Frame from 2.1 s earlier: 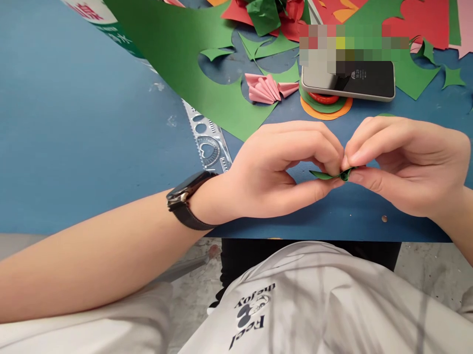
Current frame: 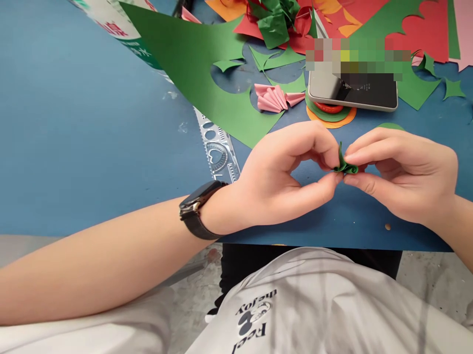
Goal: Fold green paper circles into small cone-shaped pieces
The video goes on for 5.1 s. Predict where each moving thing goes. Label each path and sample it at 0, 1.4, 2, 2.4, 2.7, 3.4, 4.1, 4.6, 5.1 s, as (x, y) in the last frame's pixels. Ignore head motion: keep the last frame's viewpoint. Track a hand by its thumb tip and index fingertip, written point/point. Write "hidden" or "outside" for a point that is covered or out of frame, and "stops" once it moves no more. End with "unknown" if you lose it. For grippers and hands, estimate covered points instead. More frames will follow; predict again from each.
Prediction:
small folded green paper circle: (344, 165) (347, 168) (343, 163) (350, 169) (355, 169) (351, 171) (354, 170) (351, 170) (346, 167)
left hand: (337, 176)/(335, 177) (341, 178)/(345, 183) (341, 177)/(344, 177) (345, 180)/(347, 184) (349, 184)/(358, 187) (346, 178)/(351, 178) (358, 191)/(353, 189) (347, 189)/(357, 176) (345, 188)/(364, 168)
right hand: (345, 181)/(346, 175) (350, 176)/(356, 181) (350, 171)/(349, 175) (345, 180)/(355, 178) (347, 181)/(356, 180) (345, 183)/(355, 190) (348, 183)/(359, 196) (347, 179)/(354, 181) (353, 171)/(356, 179)

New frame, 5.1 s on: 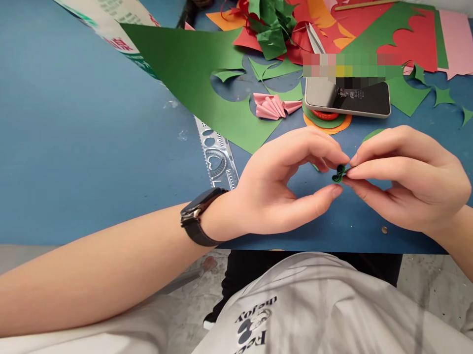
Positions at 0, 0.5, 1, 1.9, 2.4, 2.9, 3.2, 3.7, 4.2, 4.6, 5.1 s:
small folded green paper circle: (341, 173) (341, 169) (343, 171) (341, 171) (328, 158) (317, 150) (320, 148) (322, 164) (331, 169) (326, 166) (331, 171)
thin silver wire: hidden hidden hidden hidden hidden hidden hidden (356, 188) (344, 172) stops
left hand: (341, 192)/(357, 173) (340, 181)/(336, 179) (343, 186)/(335, 182) (335, 187)/(344, 176) (334, 168)/(332, 160) (328, 156)/(323, 153) (332, 156)/(330, 149) (338, 177)/(335, 169) (345, 187)/(348, 179) (344, 183)/(346, 175) (348, 186)/(339, 180)
right hand: (348, 176)/(350, 185) (355, 178)/(357, 198) (325, 201)/(345, 175) (350, 180)/(366, 173) (328, 200)/(329, 177) (380, 197)/(374, 210) (379, 194)/(367, 206) (354, 174)/(362, 165) (345, 162)/(347, 144) (347, 162)/(349, 153) (346, 161)/(349, 150)

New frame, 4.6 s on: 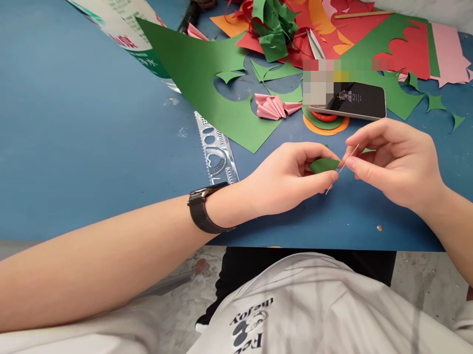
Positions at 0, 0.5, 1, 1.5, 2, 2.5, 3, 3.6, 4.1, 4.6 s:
thin silver wire: (342, 168) (341, 168) (341, 166) (346, 159) (340, 164) (341, 167) (343, 168) (344, 172) (345, 165) (349, 165)
left hand: (342, 181)/(344, 174) (346, 184)/(337, 179) (345, 181)/(335, 164) (342, 175)/(336, 172) (340, 176)/(338, 175) (350, 186)/(337, 176) (348, 187)/(338, 175) (345, 189)/(341, 183) (345, 182)/(340, 176) (352, 185)/(339, 177)
right hand: (345, 161)/(347, 153) (344, 160)/(347, 150) (341, 169)/(347, 146) (339, 173)/(348, 140) (340, 170)/(341, 172) (338, 173)/(342, 178) (340, 176)/(346, 180) (341, 181)/(341, 180) (341, 172)/(342, 176) (342, 175)/(347, 176)

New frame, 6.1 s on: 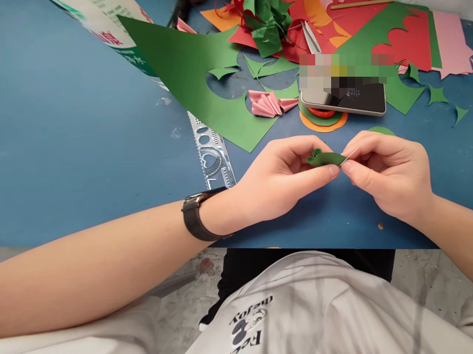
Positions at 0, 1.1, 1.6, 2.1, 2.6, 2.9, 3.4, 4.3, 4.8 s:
left hand: (342, 171)/(333, 174) (355, 187)/(335, 180) (355, 188)/(333, 178) (341, 178)/(335, 177) (333, 169)/(337, 165) (338, 170)/(335, 168) (334, 172)/(336, 175) (338, 175)/(332, 170) (338, 174)/(333, 171)
right hand: (338, 166)/(341, 170) (338, 180)/(344, 175) (335, 178)/(348, 176) (335, 174)/(344, 173) (338, 166)/(339, 167) (334, 168)/(341, 169) (335, 173)/(339, 175) (339, 169)/(337, 168) (340, 169)/(337, 171)

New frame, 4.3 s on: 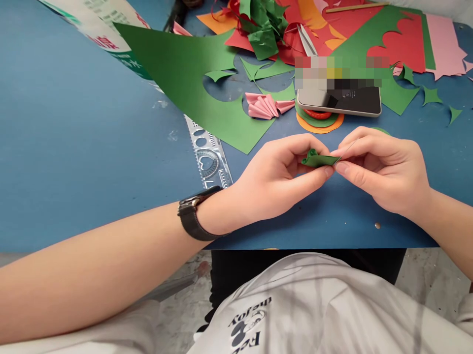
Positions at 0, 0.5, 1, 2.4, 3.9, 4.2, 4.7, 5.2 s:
small folded green paper circle: (319, 159) (319, 163) (318, 165) (320, 161) (332, 173) (328, 186) (339, 178) (338, 174)
thin silver wire: (338, 161) (339, 164) (338, 168) (338, 161) (338, 163) (340, 178) (330, 169) (330, 160)
left hand: (334, 175)/(328, 171) (334, 175)/(329, 171) (334, 175)/(330, 176) (342, 182)/(325, 177) (343, 175)/(330, 172) (347, 175)/(333, 170) (336, 174)/(332, 164) (340, 162)/(331, 162)
right hand: (335, 169)/(333, 168) (337, 169)/(333, 171) (334, 173)/(339, 177) (332, 170)/(339, 173) (332, 171)/(337, 174) (332, 180)/(333, 182) (339, 167)/(343, 159) (340, 164)/(339, 158)

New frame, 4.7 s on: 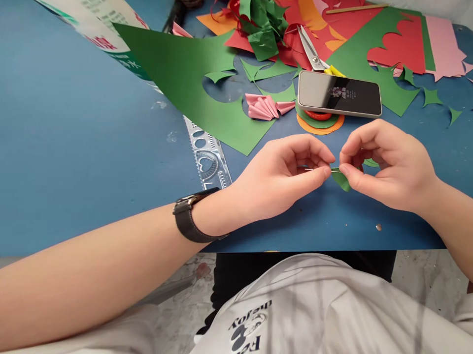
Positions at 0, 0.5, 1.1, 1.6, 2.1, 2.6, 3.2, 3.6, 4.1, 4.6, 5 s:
small folded green paper circle: (341, 180) (339, 175) (338, 172) (334, 174) (335, 173) (336, 174) (337, 181) (334, 185) (327, 185) (330, 156) (332, 152)
thin silver wire: (331, 170) (331, 161) (331, 153) (331, 162) (333, 159) (332, 161) (335, 165) (333, 175) (334, 176) (342, 166) (349, 157)
left hand: (338, 176)/(333, 165) (341, 164)/(332, 163) (343, 175)/(332, 168) (335, 171)/(332, 169) (335, 167)/(332, 169) (329, 167)/(331, 171) (334, 169)/(324, 179) (326, 177)/(325, 186) (332, 174)/(328, 174) (338, 179)/(329, 143) (342, 174)/(332, 163)
right hand: (340, 168)/(344, 160) (342, 165)/(340, 159) (341, 161)/(340, 148) (338, 162)/(341, 170) (333, 164)/(350, 172) (334, 159)/(345, 175) (330, 168)/(341, 177) (337, 179)/(341, 189) (328, 181)/(333, 186) (328, 169)/(342, 166) (322, 177)/(338, 168)

